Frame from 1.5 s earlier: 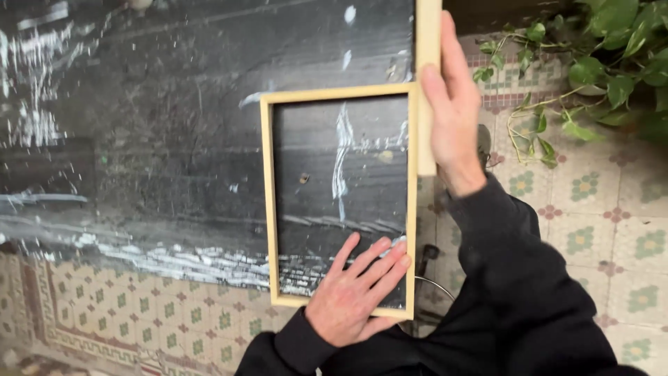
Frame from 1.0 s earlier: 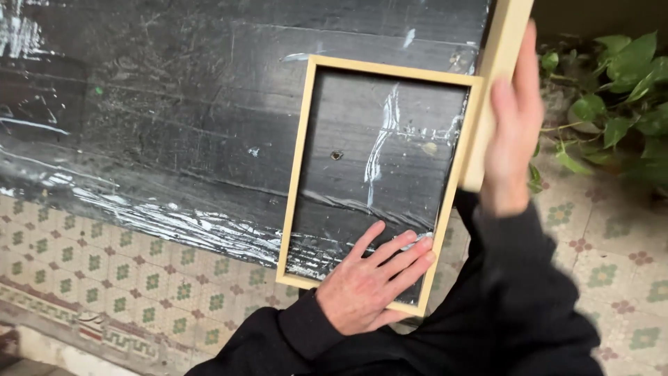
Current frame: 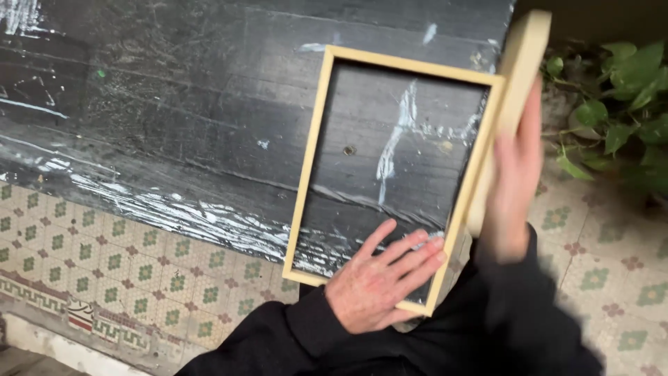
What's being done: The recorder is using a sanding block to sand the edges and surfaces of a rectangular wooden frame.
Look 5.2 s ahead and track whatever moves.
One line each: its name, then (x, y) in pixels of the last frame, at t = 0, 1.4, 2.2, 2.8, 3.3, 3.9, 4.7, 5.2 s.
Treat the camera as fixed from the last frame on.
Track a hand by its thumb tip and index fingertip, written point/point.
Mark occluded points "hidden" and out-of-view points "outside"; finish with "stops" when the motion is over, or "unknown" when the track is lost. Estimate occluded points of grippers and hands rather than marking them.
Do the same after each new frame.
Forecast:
rectangular wooden frame: (389, 179) (385, 151) (386, 168) (382, 171) (384, 165) (381, 162) (386, 174) (412, 223)
wooden sanding block: (507, 123) (532, 208) (442, 293) (492, 139) (497, 139) (492, 122) (549, 224) (560, 312)
left hand: (415, 320)/(442, 252) (414, 313)/(433, 244) (413, 315)/(434, 251) (417, 315)/(433, 252) (417, 310)/(432, 248) (412, 311)/(433, 249) (388, 106)/(398, 64) (312, 150)/(303, 140)
right hand: (501, 121)/(535, 71) (525, 224)/(545, 184) (437, 278)/(466, 236) (476, 159)/(512, 111) (486, 170)/(521, 126) (484, 147)/(516, 100) (552, 220)/(578, 185) (576, 320)/(589, 270)

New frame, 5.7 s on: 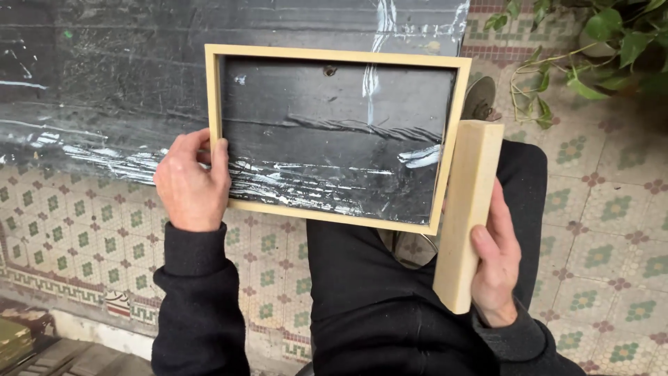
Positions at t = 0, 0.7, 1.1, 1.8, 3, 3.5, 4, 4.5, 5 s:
rectangular wooden frame: (334, 138) (327, 129) (334, 131) (332, 128) (332, 136) (337, 132) (344, 133) (345, 133) (351, 125)
wooden sanding block: (468, 215) (445, 201) (467, 126) (471, 117) (465, 156) (462, 72) (467, 32) outside (449, 95)
left hand: (222, 141)/(211, 135) (413, 228)/(434, 180) (411, 235)/(434, 182) (417, 232)/(434, 182) (415, 231)/(429, 188) (410, 231)/(431, 185) (405, 229)/(417, 187) (401, 229)/(415, 185) (403, 223)/(418, 180)
right hand: (477, 227)/(489, 175) (442, 218)/(466, 175) (458, 149)/(484, 105) (468, 121)/(496, 79) (458, 158)/(485, 114) (457, 84)/(481, 34) (456, 72)/(486, 18) (498, 11)/outside (441, 113)/(473, 62)

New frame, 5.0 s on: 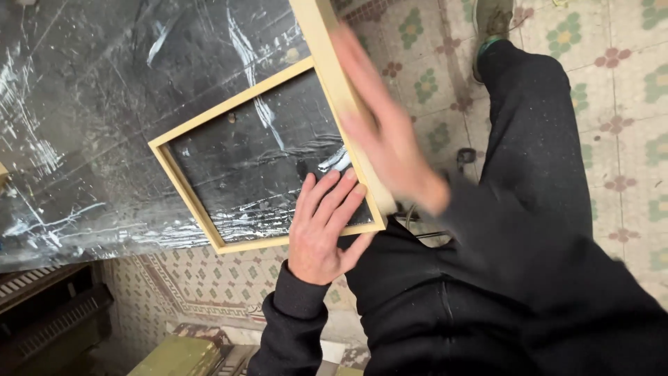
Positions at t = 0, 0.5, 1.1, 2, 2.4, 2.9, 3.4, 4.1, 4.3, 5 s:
wooden sanding block: (338, 94) (368, 161) (380, 179) (383, 165) (391, 209) (388, 253) (384, 219) (368, 175) (376, 148) (408, 223)
left hand: (371, 227)/(361, 184) (369, 229)/(358, 186) (369, 228)/(361, 184) (388, 228)/(367, 178) (395, 223)/(370, 178) (383, 230)/(362, 185) (381, 231)/(362, 185) (366, 235)/(356, 191) (372, 229)/(362, 188) (377, 238)/(360, 189)
right hand: (344, 113)/(343, 50) (364, 176)/(361, 118) (384, 189)/(383, 137) (380, 186)/(396, 126) (386, 231)/(404, 170) (388, 268)/(386, 230) (384, 228)/(372, 193) (379, 197)/(364, 145) (387, 179)/(373, 133) (408, 234)/(424, 182)

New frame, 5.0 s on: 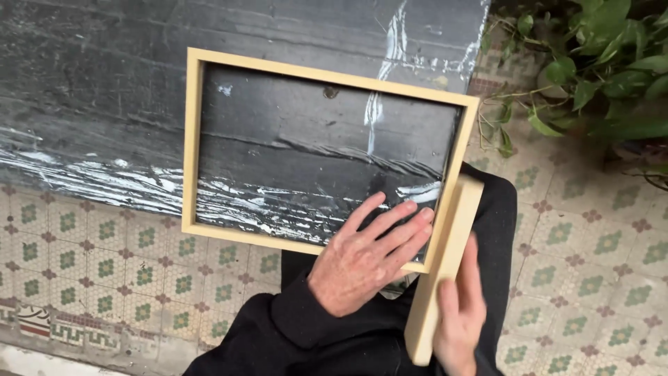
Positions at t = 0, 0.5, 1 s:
wooden sanding block: (444, 269) (440, 276) (550, 174)
left hand: (403, 274)/(429, 223) (402, 270)/(430, 223) (357, 155)/(379, 94)
right hand: (446, 280)/(470, 238) (430, 292)/(455, 255) (547, 177)/(586, 133)

